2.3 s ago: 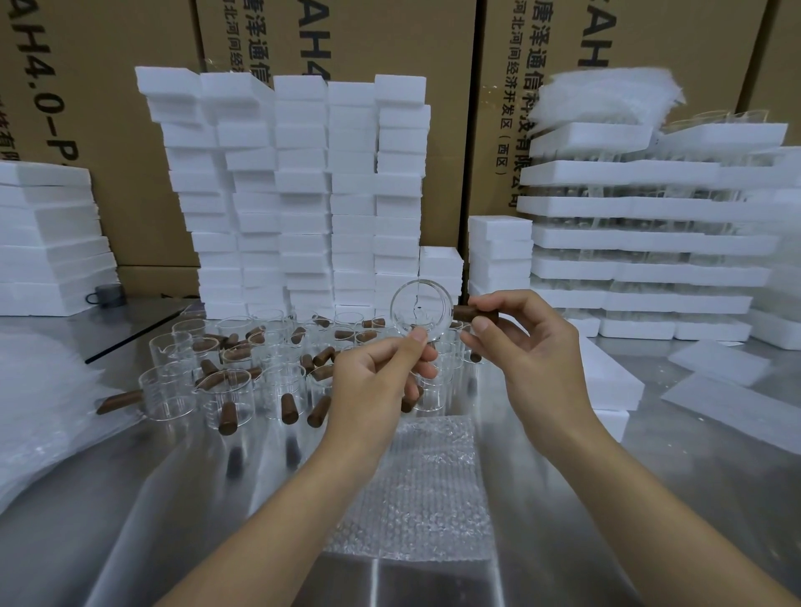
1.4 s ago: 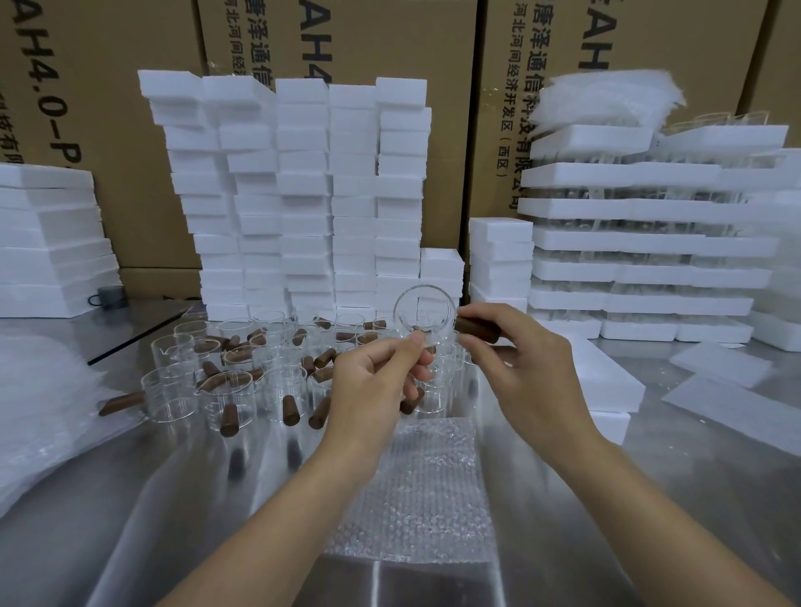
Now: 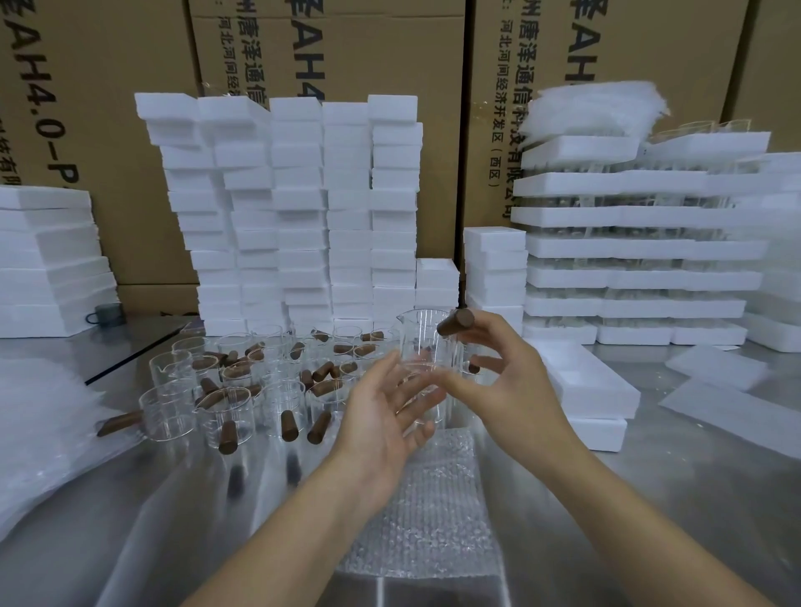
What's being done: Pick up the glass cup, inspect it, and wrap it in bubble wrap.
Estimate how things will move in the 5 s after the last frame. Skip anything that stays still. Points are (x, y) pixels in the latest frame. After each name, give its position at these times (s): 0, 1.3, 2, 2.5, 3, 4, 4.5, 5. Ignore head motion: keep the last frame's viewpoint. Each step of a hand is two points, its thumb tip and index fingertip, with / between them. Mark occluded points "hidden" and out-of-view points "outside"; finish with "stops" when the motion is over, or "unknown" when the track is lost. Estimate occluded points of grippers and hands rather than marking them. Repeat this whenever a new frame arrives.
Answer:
glass cup with wooden handle: (428, 339) (425, 353) (410, 357) (419, 361) (443, 340) (441, 384) (443, 369) (444, 354)
bubble wrap pouch: (423, 507) (423, 507) (423, 507) (423, 507) (423, 507) (427, 425) (379, 396) (428, 358)
left hand: (404, 350)/(428, 362) (407, 345)/(444, 377) (393, 344)/(414, 365) (398, 344)/(416, 370) (401, 343)/(402, 352) (393, 340)/(402, 361) (494, 397)/(487, 398) (408, 342)/(372, 311)
right hand: (434, 366)/(448, 320) (427, 383)/(441, 322) (422, 379)/(437, 348) (433, 383)/(423, 380) (460, 370)/(458, 366) (486, 405)/(483, 399) (467, 420)/(464, 431) (455, 385)/(442, 368)

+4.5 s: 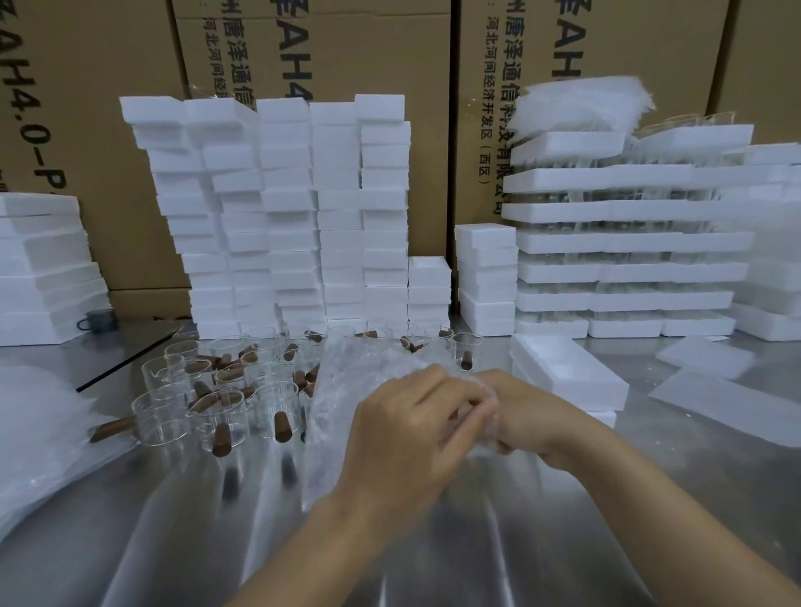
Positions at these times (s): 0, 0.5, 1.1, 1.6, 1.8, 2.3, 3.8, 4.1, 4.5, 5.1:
glass cup with wooden handle: (433, 366) (434, 351) (417, 365) (419, 367) (425, 370) (422, 367) (408, 367) stops
bubble wrap pouch: (363, 394) (415, 357) (441, 383) (454, 380) (462, 388) (457, 383) (440, 381) (439, 380) (448, 387) (451, 383)
left hand: (482, 393)/(475, 394) (397, 340)/(362, 311) (451, 386)/(406, 321) (433, 370)/(426, 340) (449, 383)/(428, 348) (430, 368)/(412, 334) (422, 375)/(408, 346) (420, 367)/(399, 337) (431, 364)/(422, 346) (415, 359)/(405, 336)
right hand: (458, 416)/(455, 427) (445, 382)/(433, 365) (433, 394)/(416, 388) (438, 382)/(430, 382) (437, 383)/(430, 380) (441, 381)/(424, 384) (423, 390)/(419, 335) (420, 388)/(419, 351) (458, 395)/(459, 400) (472, 398)/(471, 391)

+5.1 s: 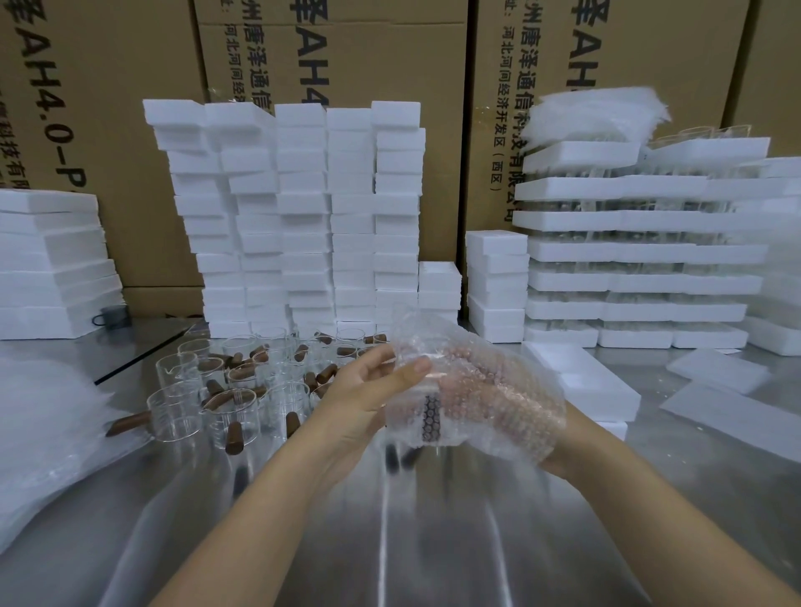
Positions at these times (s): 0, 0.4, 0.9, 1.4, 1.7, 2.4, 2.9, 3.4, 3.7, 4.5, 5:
glass cup with wooden handle: (423, 374) (425, 379) (412, 374) (411, 371) (422, 382) (420, 381) (413, 392) (416, 388) (409, 387) (418, 391) (427, 404)
bubble wrap pouch: (466, 389) (470, 393) (455, 383) (433, 374) (437, 386) (440, 374) (420, 392) (422, 388) (409, 390) (418, 394) (427, 405)
left hand: (430, 364)/(417, 341) (438, 376)/(414, 339) (424, 373)/(408, 352) (420, 362)/(409, 350) (434, 377)/(419, 356) (427, 362)/(434, 367) (439, 369)/(445, 380) (453, 379)/(429, 372) (433, 365)/(446, 375) (455, 373)/(441, 366) (456, 383)/(457, 374)
right hand: (483, 405)/(484, 398) (482, 405)/(485, 396) (462, 363)/(455, 340) (454, 360)/(486, 294) (418, 414)/(439, 328) (454, 372)/(465, 356) (435, 414)/(426, 387) (450, 373)/(467, 358) (433, 395)/(422, 421) (447, 389)/(443, 407) (452, 375)/(428, 356)

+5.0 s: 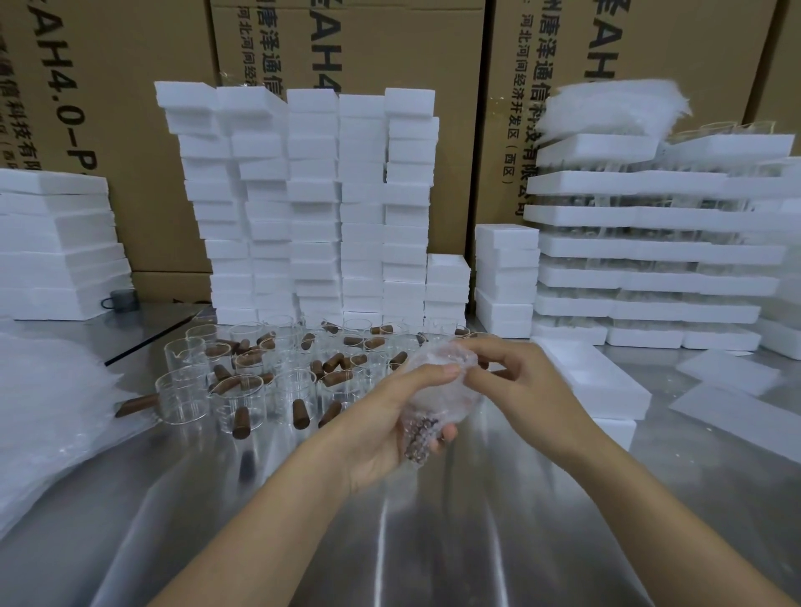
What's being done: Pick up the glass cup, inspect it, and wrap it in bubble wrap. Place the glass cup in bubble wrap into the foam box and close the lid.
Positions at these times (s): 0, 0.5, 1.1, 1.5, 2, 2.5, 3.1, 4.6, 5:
glass cup with wooden handle: (436, 394) (450, 402) (368, 333) (371, 314) (398, 345) (442, 416) (443, 435) (443, 439) hidden
bubble wrap pouch: (436, 395) (450, 407) (368, 330) (376, 312) (403, 341) (447, 415) (448, 435) (450, 438) hidden
white foam box base: (596, 380) (596, 380) (570, 375) (493, 362) (465, 461) (468, 477) (476, 475) stops
white foam box lid: (615, 431) (615, 431) (615, 431) (615, 431) (615, 431) (615, 431) (615, 431) (495, 361) (475, 416)
left hand: (466, 374)/(467, 366) (472, 372)/(466, 360) (343, 303)/(382, 328) (350, 306)/(365, 316) (424, 330)/(409, 323) (475, 430)/(443, 394) (463, 440)/(462, 384) (417, 337)/(403, 312) (401, 397)/(401, 404)
right hand: (462, 367)/(438, 347) (472, 375)/(450, 374) (582, 380)/(582, 360) (534, 376)/(521, 366) (518, 484)/(500, 468) (514, 484)/(498, 471) (479, 446)/(490, 431) (536, 318)/(517, 335) (503, 373)/(492, 388)

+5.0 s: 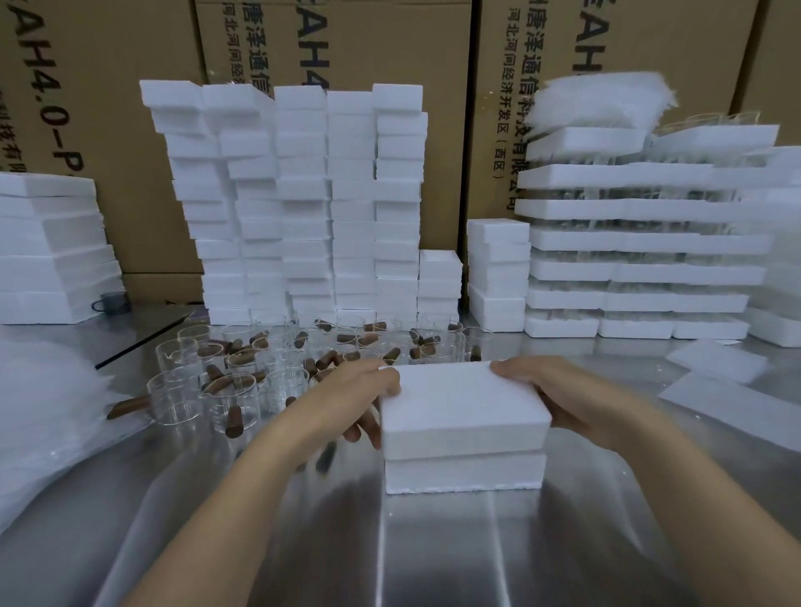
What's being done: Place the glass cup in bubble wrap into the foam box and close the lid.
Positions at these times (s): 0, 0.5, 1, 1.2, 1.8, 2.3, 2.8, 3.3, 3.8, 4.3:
white foam box base: (464, 468) (464, 468) (464, 468) (464, 468) (464, 468) (464, 468) (470, 471) (463, 422) (433, 397) (428, 394)
white foam box lid: (463, 408) (463, 411) (465, 417) (464, 417) (465, 417) (464, 416) (470, 416) (465, 374) (430, 345) (425, 345)
left hand: (392, 392)/(393, 399) (393, 388)/(387, 403) (398, 394)/(391, 411) (401, 392)/(386, 405) (418, 397)/(391, 440) (419, 393)/(382, 445) (423, 394)/(400, 453) (413, 357)/(409, 375) (376, 336)/(386, 365) (369, 335)/(381, 359)
right hand: (493, 366)/(483, 381) (493, 367)/(494, 389) (490, 373)/(500, 401) (494, 371)/(494, 396) (492, 373)/(488, 396) (492, 374)/(487, 404) (494, 378)/(492, 410) (513, 340)/(495, 346) (492, 351)/(486, 300) (484, 388)/(482, 308)

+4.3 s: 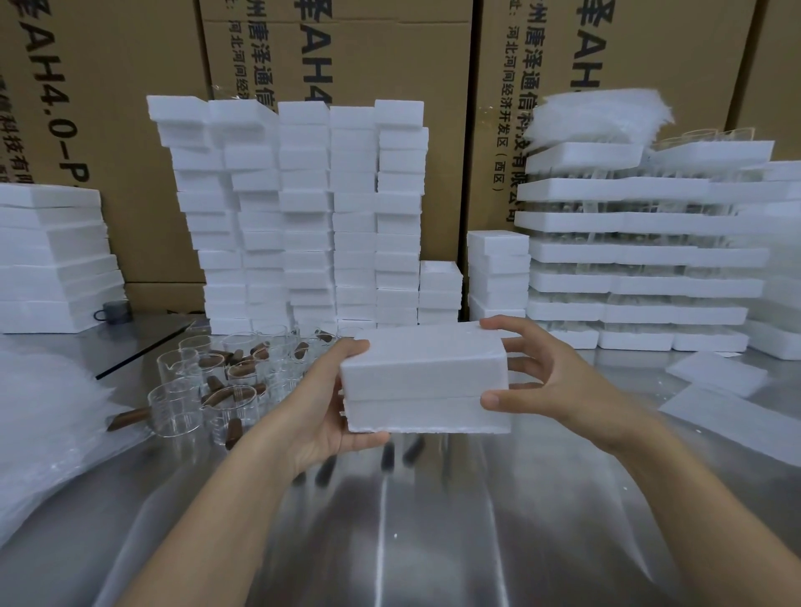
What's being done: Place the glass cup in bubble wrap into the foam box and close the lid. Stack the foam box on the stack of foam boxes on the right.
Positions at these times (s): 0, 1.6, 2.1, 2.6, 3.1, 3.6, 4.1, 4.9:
white foam box base: (428, 412) (431, 393) hidden hidden hidden hidden hidden (488, 211)
white foam box lid: (425, 359) (428, 341) hidden hidden hidden hidden hidden (489, 192)
left hand: (370, 348)/(381, 372) (356, 327)/(393, 344) unknown
right hand: (484, 403)/(482, 322) (498, 383)/(493, 302) unknown

